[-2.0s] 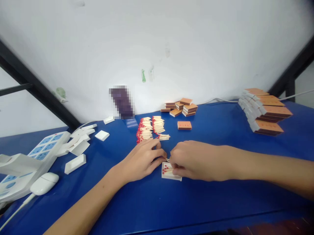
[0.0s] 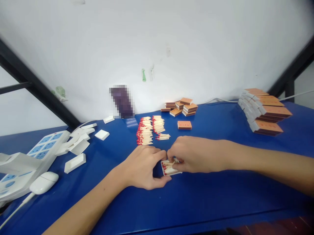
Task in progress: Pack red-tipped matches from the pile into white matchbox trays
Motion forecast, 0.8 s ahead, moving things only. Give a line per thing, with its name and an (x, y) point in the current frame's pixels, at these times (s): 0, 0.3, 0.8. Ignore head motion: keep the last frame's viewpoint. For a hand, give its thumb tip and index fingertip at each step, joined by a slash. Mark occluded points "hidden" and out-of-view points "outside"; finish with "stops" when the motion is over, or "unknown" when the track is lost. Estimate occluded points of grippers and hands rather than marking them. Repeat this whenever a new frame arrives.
right hand: (176, 168)/(186, 170) (175, 167)/(190, 168) (179, 161)/(186, 165)

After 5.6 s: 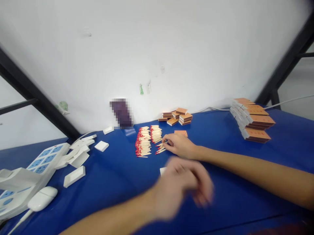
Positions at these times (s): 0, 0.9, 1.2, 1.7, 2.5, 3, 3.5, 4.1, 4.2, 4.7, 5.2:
right hand: (165, 145)/(163, 146) (165, 142)/(160, 144) (165, 145)/(161, 146) (165, 147)/(159, 146) (166, 147)/(162, 148) (171, 143)/(164, 142) (167, 143)/(164, 143) (169, 147)/(163, 147) (169, 148)/(163, 148) (166, 151)/(164, 153) (165, 152)/(164, 153)

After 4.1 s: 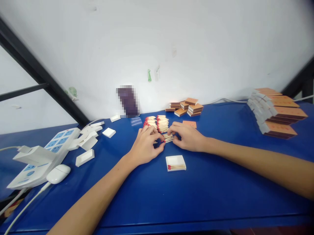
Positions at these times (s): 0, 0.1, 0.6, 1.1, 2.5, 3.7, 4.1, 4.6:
left hand: (164, 143)/(163, 142) (163, 142)/(163, 142) (160, 140)/(163, 141) (157, 141)/(165, 141) (158, 140)/(164, 142) (161, 138)/(165, 133) (157, 138)/(163, 139) (157, 139)/(164, 138)
right hand: (176, 137)/(169, 136) (176, 138)/(169, 137) (172, 141)/(170, 142) (171, 141)/(170, 142) (173, 141)/(173, 142) (172, 138)/(168, 136) (173, 138)/(166, 139) (173, 139)/(165, 140)

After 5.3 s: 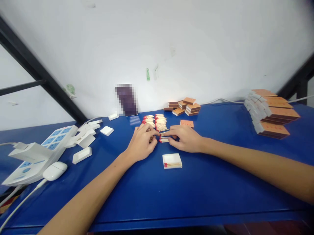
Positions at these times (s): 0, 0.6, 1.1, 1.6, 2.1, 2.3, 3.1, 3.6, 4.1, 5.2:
small bunch of red-tipped matches: (164, 137) (164, 138) (165, 138) (166, 139) (170, 144) (170, 145) (168, 145) (168, 144) (168, 144) (170, 156)
left hand: (154, 137)/(161, 136) (155, 137)/(160, 135) (157, 138)/(161, 136) (160, 141)/(162, 137) (165, 146)/(163, 146) (164, 146)/(163, 145) (166, 147)/(162, 146) (164, 146)/(160, 147) (164, 146)/(160, 146) (165, 157)/(161, 161)
right hand: (169, 139)/(162, 137) (169, 138)/(164, 136) (168, 140)/(163, 134) (169, 140)/(168, 142) (173, 144)/(179, 147) (172, 145)/(180, 148) (172, 148)/(175, 148) (171, 147)/(174, 148) (171, 147)/(176, 148) (177, 160)/(185, 161)

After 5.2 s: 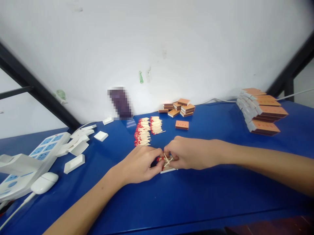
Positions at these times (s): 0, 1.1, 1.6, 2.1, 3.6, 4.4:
left hand: (161, 160)/(158, 165) (158, 161)/(162, 160) (157, 158)/(160, 158) (162, 157)/(163, 158) (160, 155)/(158, 158) (154, 147)/(154, 151)
right hand: (173, 164)/(181, 165) (173, 159)/(179, 165) (171, 161)/(176, 163) (170, 160)/(176, 161) (168, 154)/(169, 159) (166, 149)/(167, 150)

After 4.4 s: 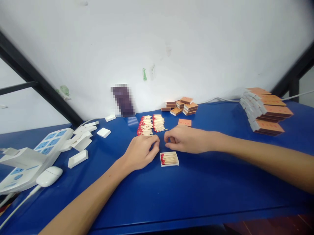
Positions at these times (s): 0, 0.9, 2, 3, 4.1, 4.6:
few red-tipped matches: (161, 130) (159, 130) (162, 133) (162, 136) (164, 138) (164, 139)
left hand: (156, 144)/(157, 148) (151, 135)/(156, 132) (155, 139)/(158, 134) (155, 139)/(160, 136) (153, 139)/(158, 132) (155, 140)/(159, 132)
right hand: (168, 146)/(169, 147) (168, 135)/(162, 130) (168, 135)/(163, 133) (167, 136)/(167, 137) (170, 139)/(166, 136) (167, 140)/(167, 140)

